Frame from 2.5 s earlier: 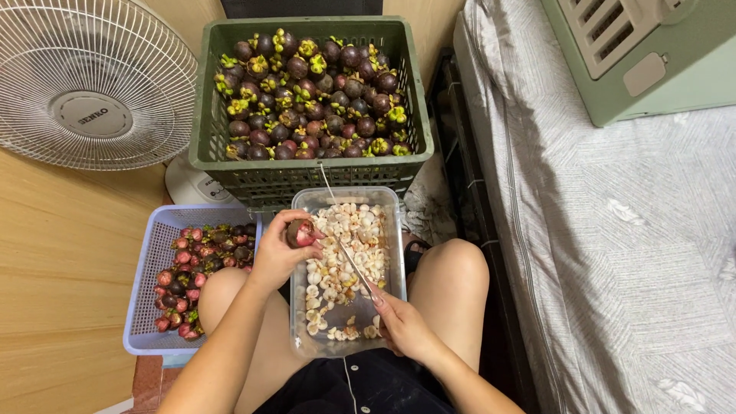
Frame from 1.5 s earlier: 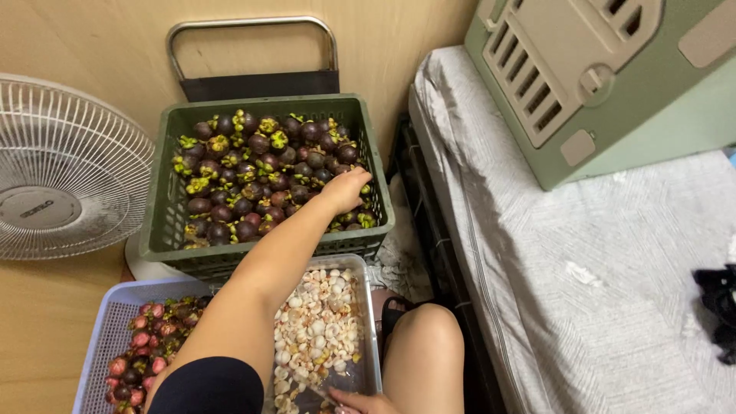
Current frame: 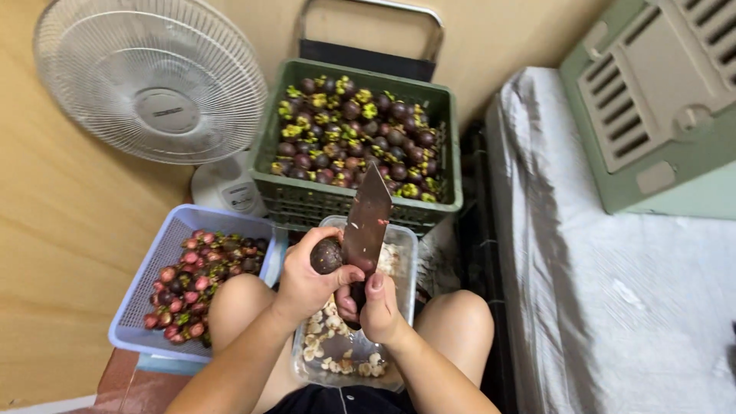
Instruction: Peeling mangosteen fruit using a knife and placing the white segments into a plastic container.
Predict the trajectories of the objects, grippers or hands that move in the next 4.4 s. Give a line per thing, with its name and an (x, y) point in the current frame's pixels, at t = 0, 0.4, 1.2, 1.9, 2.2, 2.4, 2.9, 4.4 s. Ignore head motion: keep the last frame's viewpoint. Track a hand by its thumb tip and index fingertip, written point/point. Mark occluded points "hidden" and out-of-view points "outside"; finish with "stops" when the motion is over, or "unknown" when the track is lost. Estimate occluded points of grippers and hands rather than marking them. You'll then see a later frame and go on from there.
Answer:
kitchen knife with black handle: (365, 245) (377, 235) (305, 220) (160, 239) (155, 238) (161, 229) (222, 255) (379, 322)
purple mangosteen: (327, 255) (337, 251) (265, 241) (140, 259) (133, 263) (139, 263) (146, 252) (301, 247)
left hand: (362, 273)/(345, 238) (371, 252)/(347, 225) (235, 242)/(264, 222) (123, 255)/(128, 251) (77, 275)/(121, 255) (94, 271)/(136, 253) (142, 258)/(144, 231) (318, 260)/(308, 235)
right hand: (383, 280)/(344, 288) (390, 268)/(349, 274) (326, 224)/(283, 217) (182, 228)/(195, 282) (176, 224)/(184, 278) (176, 212)/(184, 262) (237, 258)/(217, 252) (391, 339)/(380, 320)

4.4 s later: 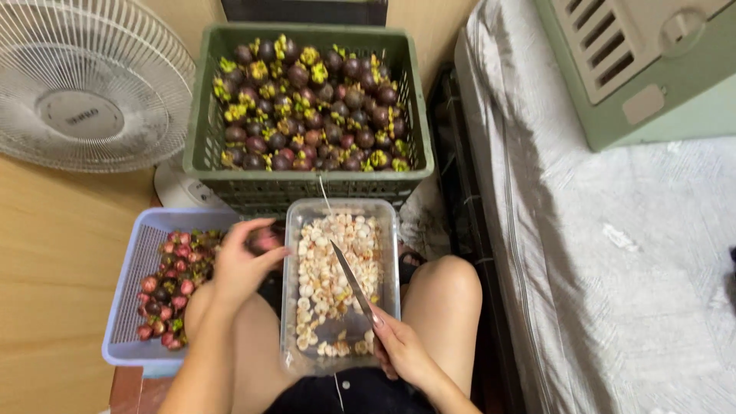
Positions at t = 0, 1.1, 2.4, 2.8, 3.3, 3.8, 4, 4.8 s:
kitchen knife with black handle: (363, 304) (399, 291) (307, 233) (254, 234) (160, 251) (85, 273) (62, 283) (82, 254)
purple mangosteen: hidden hidden (272, 257) (223, 263) (148, 277) (86, 308) (71, 314) (14, 309)
left hand: (286, 252)/(269, 225) (323, 137)/(314, 121) (300, 256)/(276, 232) (246, 254)/(220, 237) (181, 272)/(141, 251) (70, 307)/(75, 295) (35, 324)/(72, 308) outside/(22, 297)
right hand: (377, 320)/(365, 300) (407, 301)/(395, 282) (331, 254)/(304, 287) (283, 245)/(261, 281) (183, 238)/(186, 285) (115, 251)/(129, 323) (90, 257)/(110, 326) (89, 242)/(100, 272)

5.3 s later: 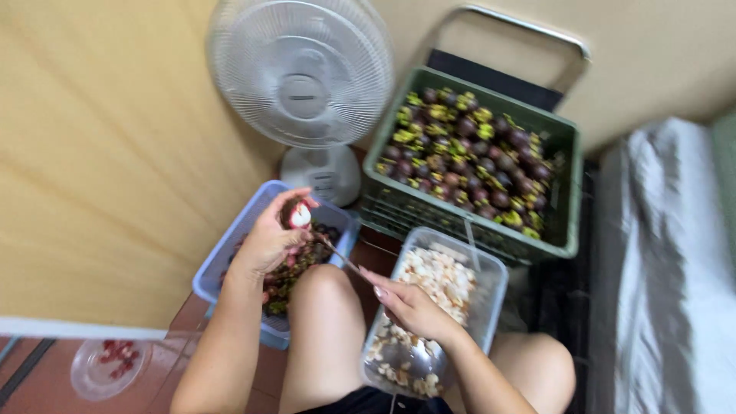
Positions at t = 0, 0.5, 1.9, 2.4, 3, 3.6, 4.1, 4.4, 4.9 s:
kitchen knife with black handle: (355, 271) (440, 319) (453, 333) (440, 336) (454, 336) (454, 334) (438, 350) (430, 351) (429, 340)
purple mangosteen: (296, 214) (409, 251) (420, 264) (416, 267) (419, 271) (414, 272) hidden hidden hidden
left hand: (311, 237)/(307, 192) (424, 273)/(418, 239) (411, 270)/(429, 256) (426, 293)/(433, 261) (425, 290)/(434, 265) (421, 289)/(429, 268) (361, 209)/(345, 178) (435, 214)/(436, 204) (414, 218)/(425, 218)
right hand: (380, 290)/(363, 269) (444, 339)/(436, 315) (457, 355)/(454, 330) (447, 360)/(442, 340) (457, 356)/(453, 334) (458, 361)/(457, 340) (442, 360)/(437, 340) (433, 369)/(429, 347) (435, 369)/(433, 348)

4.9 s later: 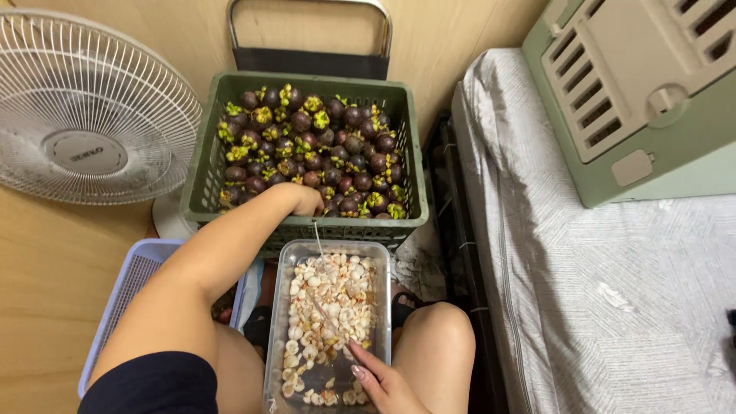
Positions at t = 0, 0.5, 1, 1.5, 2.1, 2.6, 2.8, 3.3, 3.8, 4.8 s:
kitchen knife with black handle: (344, 342) (374, 303) (336, 266) (352, 273) (315, 265) (229, 255) (241, 262) (329, 329) (341, 339) (343, 348)
purple mangosteen: hidden (297, 192) (306, 268) (319, 285) (274, 277) (173, 286) (179, 281) (286, 271) (303, 278) (311, 274)
left hand: (306, 216)/(320, 210) (298, 211)/(301, 162) (297, 271)/(311, 246) (351, 302)/(331, 264) (293, 296)/(281, 257) (117, 289)/(187, 258) (126, 281)/(181, 267) (261, 241)/(290, 258) (298, 248)/(315, 278) (295, 249)/(316, 265)
right hand: (355, 370)/(353, 346) (383, 332)/(373, 306) (353, 297)/(321, 290) (375, 293)/(332, 289) (343, 277)/(305, 321) (256, 254)/(223, 294) (260, 268)/(243, 292) (347, 355)/(333, 329) (357, 359)/(345, 338) (355, 357)/(339, 344)

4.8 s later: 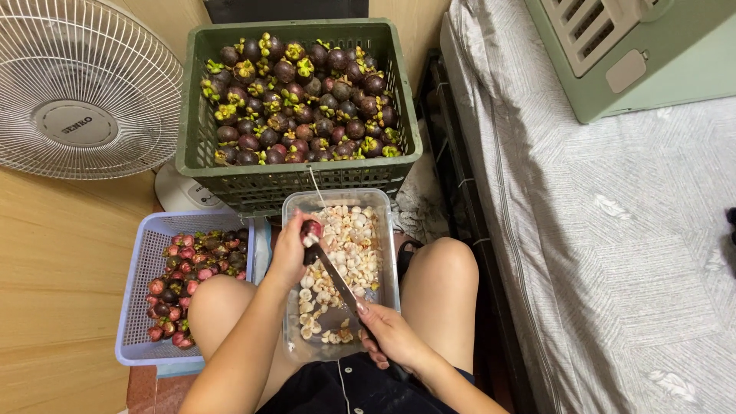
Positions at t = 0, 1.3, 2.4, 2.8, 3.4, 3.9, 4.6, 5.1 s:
kitchen knife with black handle: (350, 299) (361, 286) (329, 215) (325, 224) (312, 217) (132, 229) (289, 279) (346, 292)
purple mangosteen: hidden hidden (286, 211) (301, 231) (278, 234) (91, 289) (191, 248) (285, 233)
left hand: (292, 211)/(315, 224) (237, 151)/(227, 145) (265, 212)/(286, 187) (323, 244)/(315, 213) (295, 228)/(285, 214) (45, 298)/(84, 275) (216, 263)/(200, 223) (303, 251)/(296, 221)
right hand: (362, 306)/(346, 297) (372, 293)/(357, 291) (351, 235)/(327, 254) (344, 251)/(317, 248) (340, 226)/(313, 280) (154, 210)/(156, 267) (310, 287)/(289, 276) (360, 305)/(345, 289)

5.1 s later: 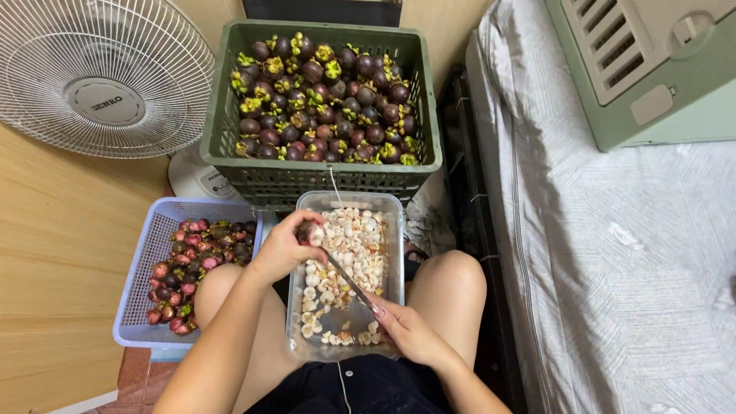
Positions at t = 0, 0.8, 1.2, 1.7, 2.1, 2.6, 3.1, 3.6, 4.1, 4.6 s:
kitchen knife with black handle: (362, 297) (369, 304) (376, 297) (366, 300) (364, 317) (378, 305) (380, 303) (384, 279) (342, 225) (361, 222)
purple mangosteen: hidden hidden hidden hidden hidden hidden hidden (315, 168) (319, 231) (329, 237)
left hand: (325, 252)/(321, 222) (337, 261)/(325, 223) (328, 266)/(322, 226) (241, 193)/(214, 165) (393, 179)/(383, 156) (360, 177)/(342, 172) (329, 183)/(319, 179) (296, 153)/(313, 146) (326, 241)/(330, 214) (356, 234)/(341, 220)
right hand: (377, 311)/(361, 294) (384, 317)/(369, 299) (387, 310)/(373, 292) (374, 309)/(371, 292) (372, 332)/(369, 314) (385, 320)/(377, 300) (390, 327)/(382, 304) (398, 302)/(383, 271) (361, 252)/(329, 252) (383, 247)/(349, 245)

